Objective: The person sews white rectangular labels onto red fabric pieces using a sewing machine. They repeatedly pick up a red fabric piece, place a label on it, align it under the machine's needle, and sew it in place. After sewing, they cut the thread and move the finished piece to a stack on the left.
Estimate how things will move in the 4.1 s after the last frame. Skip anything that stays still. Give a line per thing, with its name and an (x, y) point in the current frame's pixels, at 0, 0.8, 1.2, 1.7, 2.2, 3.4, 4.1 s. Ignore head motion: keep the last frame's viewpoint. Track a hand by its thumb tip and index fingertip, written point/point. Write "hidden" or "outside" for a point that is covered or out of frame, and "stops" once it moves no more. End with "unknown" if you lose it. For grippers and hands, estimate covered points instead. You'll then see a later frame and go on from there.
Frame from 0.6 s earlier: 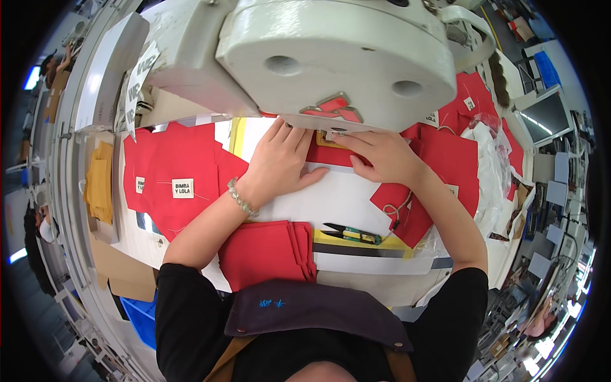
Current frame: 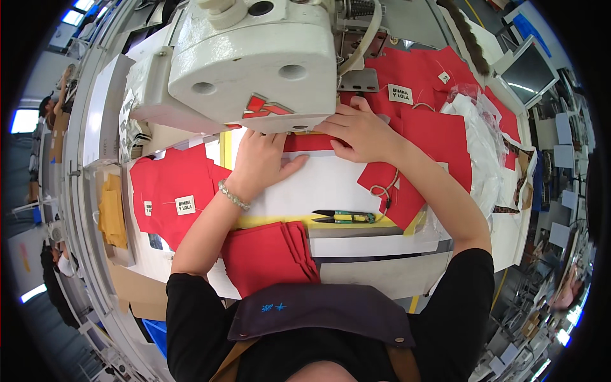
red fabric piece with white label: (308, 140) (311, 139) (310, 138) (319, 144) (322, 147) (314, 135) (315, 134)
left hand: (301, 157)/(287, 126) (308, 156)/(291, 124) (295, 157)/(284, 128) (301, 148)/(313, 136) (307, 147)/(320, 135) (291, 135)/(292, 126) (291, 136)/(292, 130)
right hand: (335, 140)/(316, 127) (348, 144)/(331, 131) (343, 159)/(335, 148) (348, 159)/(342, 149) (348, 156)/(344, 147) (341, 147)/(335, 138) (345, 139)/(341, 129)

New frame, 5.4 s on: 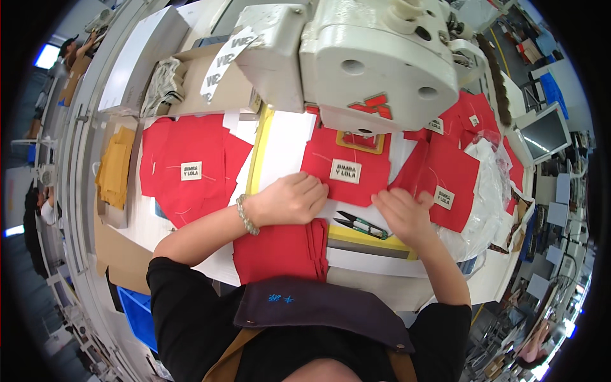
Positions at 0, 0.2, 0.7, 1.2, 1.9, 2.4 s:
red fabric piece with white label: (347, 162) (337, 170) (337, 170) (323, 172) (285, 183) (194, 169)
green and black thread snips: (363, 225) (363, 225) (369, 239) (393, 181) (338, 160) (374, 210)
left hand: (311, 197)/(319, 189) (302, 212)/(312, 202) (302, 212)/(315, 201) (287, 211)/(295, 202) (265, 231)/(274, 226) (167, 177)/(164, 170)
right hand: (384, 209)/(378, 200) (366, 225)/(366, 214) (380, 241)/(378, 231) (397, 191)/(395, 170) (349, 168)/(346, 154) (368, 205)/(372, 189)

